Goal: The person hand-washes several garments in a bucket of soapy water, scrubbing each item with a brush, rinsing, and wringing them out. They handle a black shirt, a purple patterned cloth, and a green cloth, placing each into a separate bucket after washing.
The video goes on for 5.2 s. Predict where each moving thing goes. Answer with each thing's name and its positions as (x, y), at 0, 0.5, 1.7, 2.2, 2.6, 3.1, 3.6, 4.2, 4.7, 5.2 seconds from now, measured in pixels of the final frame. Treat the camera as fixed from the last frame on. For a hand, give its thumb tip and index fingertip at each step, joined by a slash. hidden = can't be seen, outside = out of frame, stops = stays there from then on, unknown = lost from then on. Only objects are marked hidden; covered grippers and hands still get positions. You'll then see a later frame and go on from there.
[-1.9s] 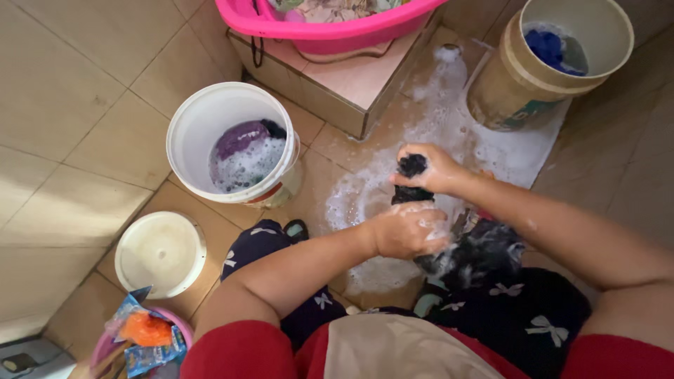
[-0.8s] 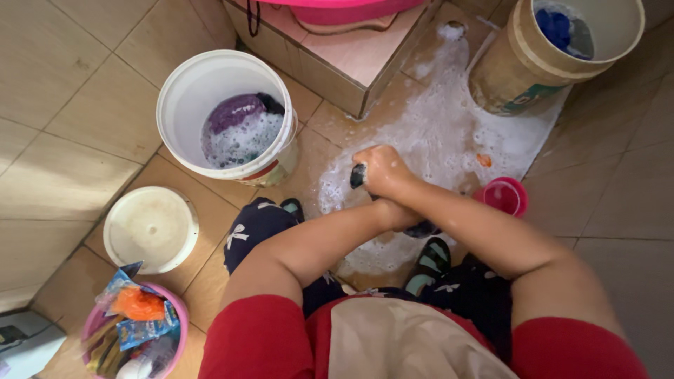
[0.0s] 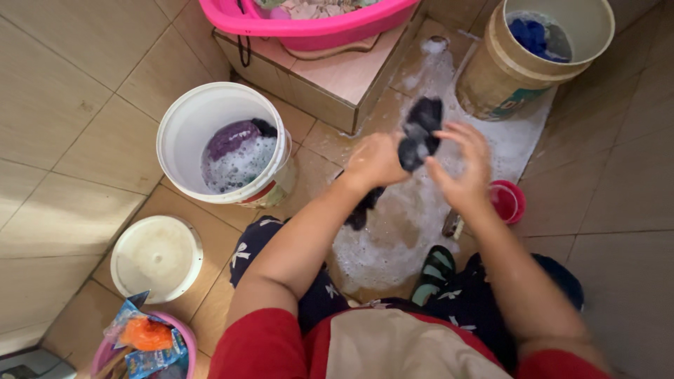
black garment: (409, 147) (395, 141) (519, 3) stops
white plastic bucket: (224, 145) (224, 145) (224, 145) (224, 145) (226, 137) (245, 137) (282, 147) stops
black shirt with yellow cartoon print: (264, 127) (264, 127) (264, 127) (264, 127) (264, 127) (264, 127) (264, 127) (301, 166) (237, 139) (224, 113)
left hand: (410, 168)/(402, 149) (409, 136)/(402, 126) (397, 124)/(395, 98) (230, 148)/(223, 134) (238, 169)/(234, 173) (257, 176)/(256, 178) (255, 160)/(254, 154) (252, 154)/(249, 153) (246, 155)/(247, 152) (261, 166)/(254, 151)
right hand: (431, 162)/(442, 137) (392, 195)/(406, 157) (420, 103)/(422, 88) (292, 154)/(283, 149) (256, 193)/(270, 179) (276, 193)/(287, 183) (294, 170)/(288, 141) (305, 178)/(303, 175) (286, 145)/(271, 139) (270, 105)/(278, 96)

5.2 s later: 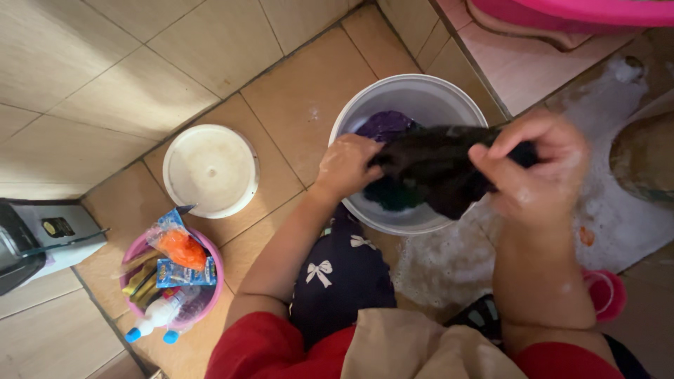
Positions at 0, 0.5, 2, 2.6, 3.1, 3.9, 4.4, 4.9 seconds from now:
black shirt with yellow cartoon print: (442, 166) (429, 171) (447, 176) (616, 240) (609, 290) outside outside outside
left hand: (382, 171)/(382, 149) (372, 169)/(370, 142) (403, 182)/(408, 127) (535, 128)/(552, 109) (591, 218)/(623, 195) (540, 179)/(563, 147) (566, 212)/(584, 161) (465, 200)/(493, 165)
right hand: (479, 153)/(505, 156) (478, 171)/(479, 156) (443, 140)/(447, 112) (610, 189)/(653, 153) (545, 203)/(556, 187) outside (661, 236)/(654, 212) (631, 238)/(646, 217)

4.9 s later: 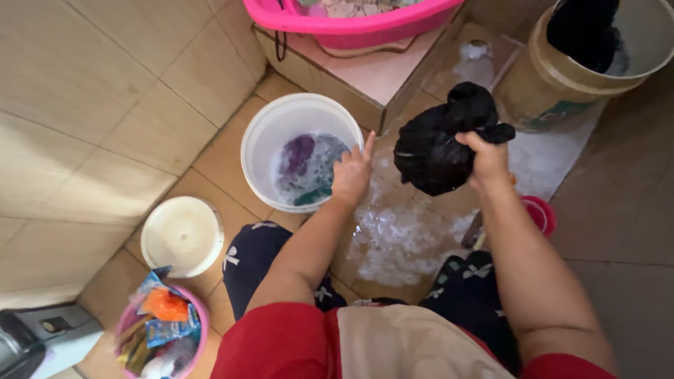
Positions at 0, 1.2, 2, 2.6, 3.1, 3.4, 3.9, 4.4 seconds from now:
white plastic bucket: (302, 153) (257, 123) stops
black shirt with yellow cartoon print: (442, 142) (415, 181) (433, 160) (432, 173) (446, 167) (428, 174) (417, 162) (409, 154)
left hand: (367, 168)/(369, 132) (421, 161)/(414, 136) (401, 123)/(400, 125) (434, 156)/(424, 140) (408, 152)/(404, 137) (391, 137)/(392, 124) (371, 123)/(380, 112) (341, 110)/(352, 91)
right hand: (460, 136)/(465, 119) (422, 172)/(422, 148) (466, 148)/(476, 129) (481, 135)/(477, 124) (529, 129)/(528, 123) (460, 162)/(496, 131) (490, 143)/(498, 130) (492, 138)/(481, 145)

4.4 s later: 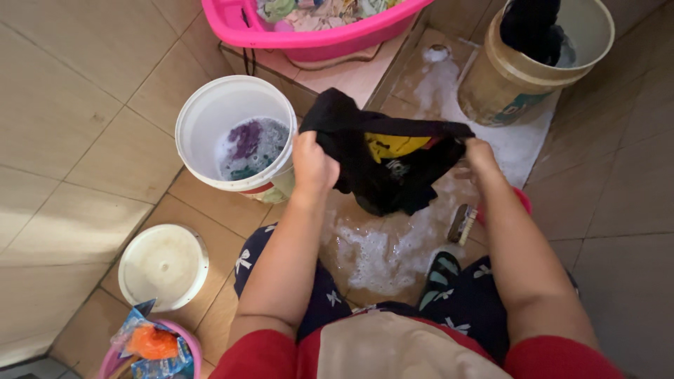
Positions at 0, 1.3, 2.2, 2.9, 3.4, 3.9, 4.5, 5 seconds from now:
black shirt with yellow cartoon print: (388, 158) (401, 159) (411, 178) (415, 183) (410, 187) (407, 174) stops
left hand: (318, 120)/(328, 102) (287, 123)/(300, 124) (272, 142)/(268, 140) (306, 145)/(305, 133) (320, 142)/(312, 140) (310, 127)/(314, 128) (311, 130)/(299, 123) (299, 127)/(292, 120)
right hand: (464, 137)/(455, 144) (517, 138)/(523, 124) (580, 134)/(571, 133) (531, 146)/(538, 148) (514, 144)/(508, 142) (499, 169)/(510, 121) (546, 146)/(542, 134) (550, 129)/(542, 122)

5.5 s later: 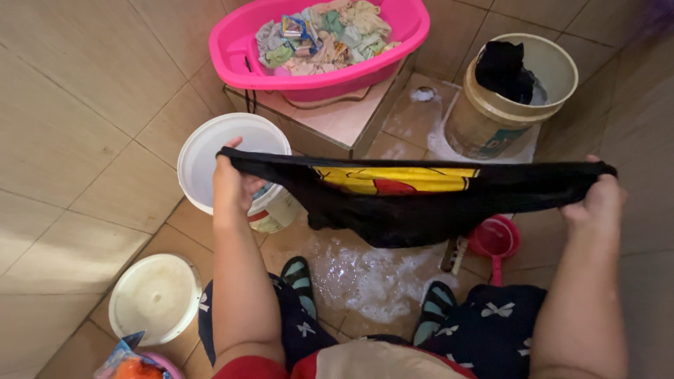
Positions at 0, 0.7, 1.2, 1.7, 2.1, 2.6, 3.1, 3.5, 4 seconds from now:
black shirt with yellow cartoon print: (405, 198) (423, 172) (403, 182) (394, 197) (444, 134) (396, 198) (395, 200) (396, 201) (389, 207)
scrub brush: (454, 255) (454, 255) (454, 255) (454, 255) (454, 255) (454, 255) (452, 238) (455, 226) (469, 196)
left hand: (227, 148)/(241, 138) (383, 95)/(413, 88) (322, 196)/(334, 199) (355, 181)/(364, 182) (367, 116)/(379, 119) (339, 230)/(325, 225) (387, 233)/(394, 212) (386, 225)/(389, 220) (376, 263)/(374, 257)
right hand: (599, 171)/(591, 157) (510, 128)/(506, 105) (477, 193)/(463, 187) (440, 203)/(437, 204) (499, 152)/(496, 139) (430, 245)/(424, 246) (443, 259)/(452, 261) (446, 251)/(462, 245) (450, 220)/(476, 212)

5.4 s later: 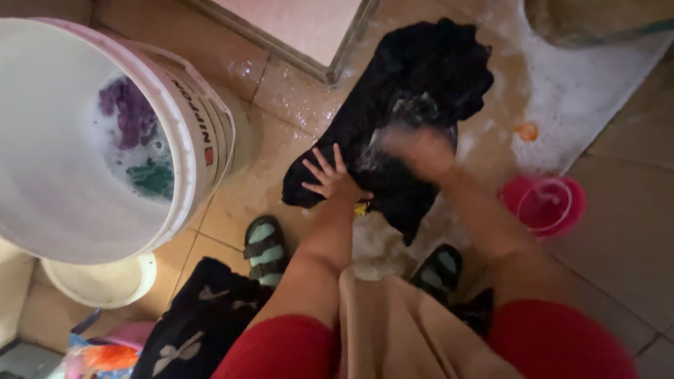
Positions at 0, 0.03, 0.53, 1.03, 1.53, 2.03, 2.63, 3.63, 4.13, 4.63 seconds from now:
black shirt with yellow cartoon print: (395, 126) (395, 125) (400, 116) (406, 112) (399, 120) (396, 122) (407, 118) (492, 111) (427, 202) (391, 226)
scrub brush: (405, 139) (424, 113) (483, 48) (371, 105) (422, 150) (495, 69) (413, 140) (474, 201) stops
left hand: (373, 199)/(333, 143) (373, 198)/(333, 144) (376, 190)/(331, 139) (376, 192)/(331, 140) (374, 197)/(329, 144) (373, 201)/(329, 146) (373, 190)/(335, 142) (556, 205)/(604, 160) (285, 156)/(339, 148) (289, 176)/(334, 156)
right hand: (391, 153)/(388, 139) (408, 135)/(406, 119) (448, 65)/(451, 52) (388, 96)/(389, 89) (446, 123)/(434, 105) (461, 86)/(460, 63) (424, 142)/(430, 131) (452, 85)/(477, 57) (515, 217)/(501, 192) (465, 272)/(438, 218)

